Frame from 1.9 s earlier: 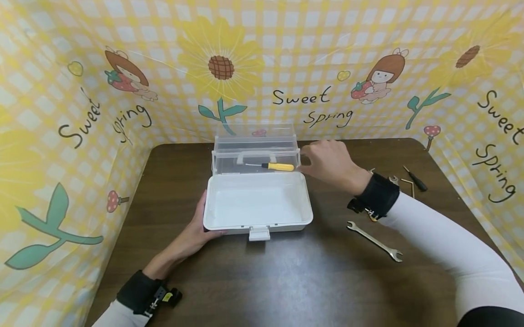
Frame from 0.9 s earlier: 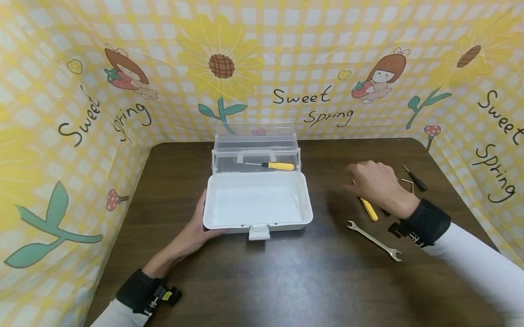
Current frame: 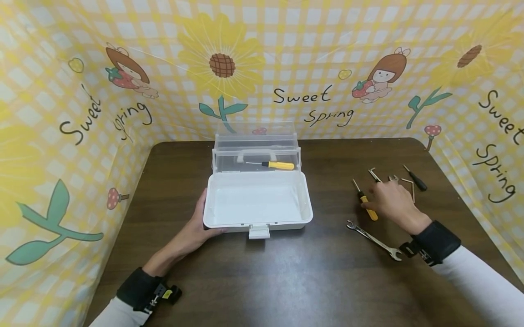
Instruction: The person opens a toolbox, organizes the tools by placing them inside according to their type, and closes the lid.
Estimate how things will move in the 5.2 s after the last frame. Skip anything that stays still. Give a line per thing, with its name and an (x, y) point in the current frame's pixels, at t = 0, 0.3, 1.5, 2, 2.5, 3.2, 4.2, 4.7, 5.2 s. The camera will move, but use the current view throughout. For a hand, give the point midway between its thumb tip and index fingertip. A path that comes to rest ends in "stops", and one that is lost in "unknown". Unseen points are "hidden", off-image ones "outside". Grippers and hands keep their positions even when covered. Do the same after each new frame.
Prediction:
yellow-handled screwdriver: (364, 201) (364, 201) (363, 201) (363, 200) (359, 191) (340, 169) (286, 165) (272, 168) (271, 174)
right hand: (356, 201) (359, 206) (357, 210) (356, 207) (354, 195) (336, 174) (289, 167) (276, 170) (271, 174)

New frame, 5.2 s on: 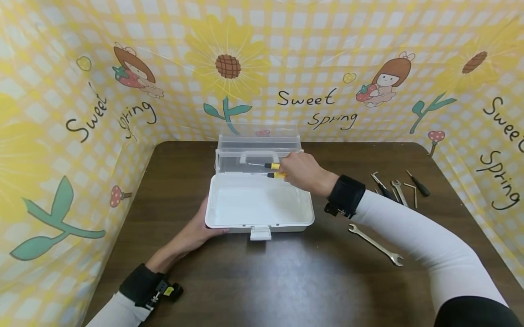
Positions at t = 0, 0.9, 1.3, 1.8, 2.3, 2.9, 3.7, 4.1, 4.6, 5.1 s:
right hand: (274, 176) (273, 174) (273, 174) (279, 171) (295, 167) (322, 170) (349, 200) (359, 211) (361, 232) (360, 243)

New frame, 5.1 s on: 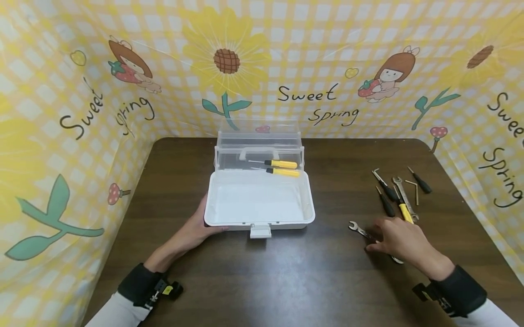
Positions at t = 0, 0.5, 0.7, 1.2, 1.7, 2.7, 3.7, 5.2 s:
large silver open-ended wrench: (375, 242) (376, 241) (376, 241) (376, 241) (376, 238) (378, 233) (359, 214) (279, 204)
right hand: (361, 241) (361, 243) (362, 242) (366, 241) (369, 238) (366, 233) (344, 215) (272, 205)

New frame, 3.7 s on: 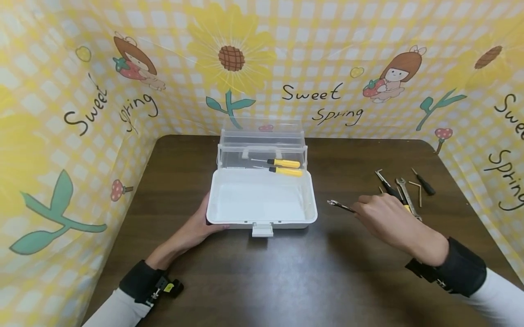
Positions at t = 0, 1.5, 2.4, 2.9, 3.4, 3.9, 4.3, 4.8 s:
large silver open-ended wrench: (362, 214) (282, 203) (277, 208) (275, 202) stops
right hand: (347, 215) (275, 204) (266, 206) (263, 202) (263, 202) (269, 203) (276, 202) (306, 191)

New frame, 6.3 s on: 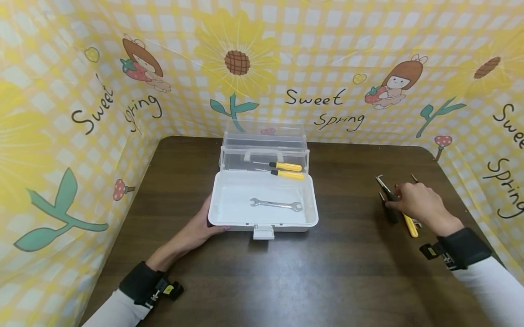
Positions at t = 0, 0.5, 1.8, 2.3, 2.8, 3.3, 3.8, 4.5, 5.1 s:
small black-handled screwdriver: (388, 208) (388, 208) (386, 206) (383, 203) (374, 181) (356, 170) (327, 160) (283, 145) (265, 143)
right hand: (380, 202) (380, 209) (377, 210) (375, 206) (365, 184) (349, 174) (323, 165) (284, 148) (264, 145)

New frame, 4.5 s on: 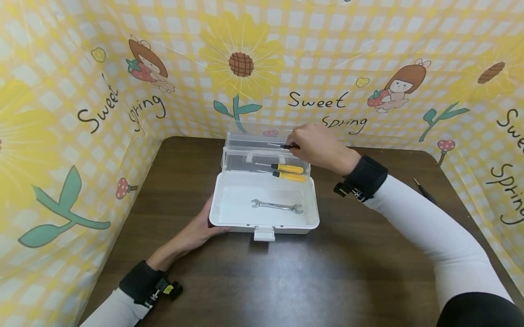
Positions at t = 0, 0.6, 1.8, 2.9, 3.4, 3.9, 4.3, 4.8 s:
small black-handled screwdriver: (286, 146) (267, 144) (246, 144) stops
right hand: (286, 150) (266, 146) (246, 145) (252, 140) (285, 138) (326, 148) (353, 160) (378, 177)

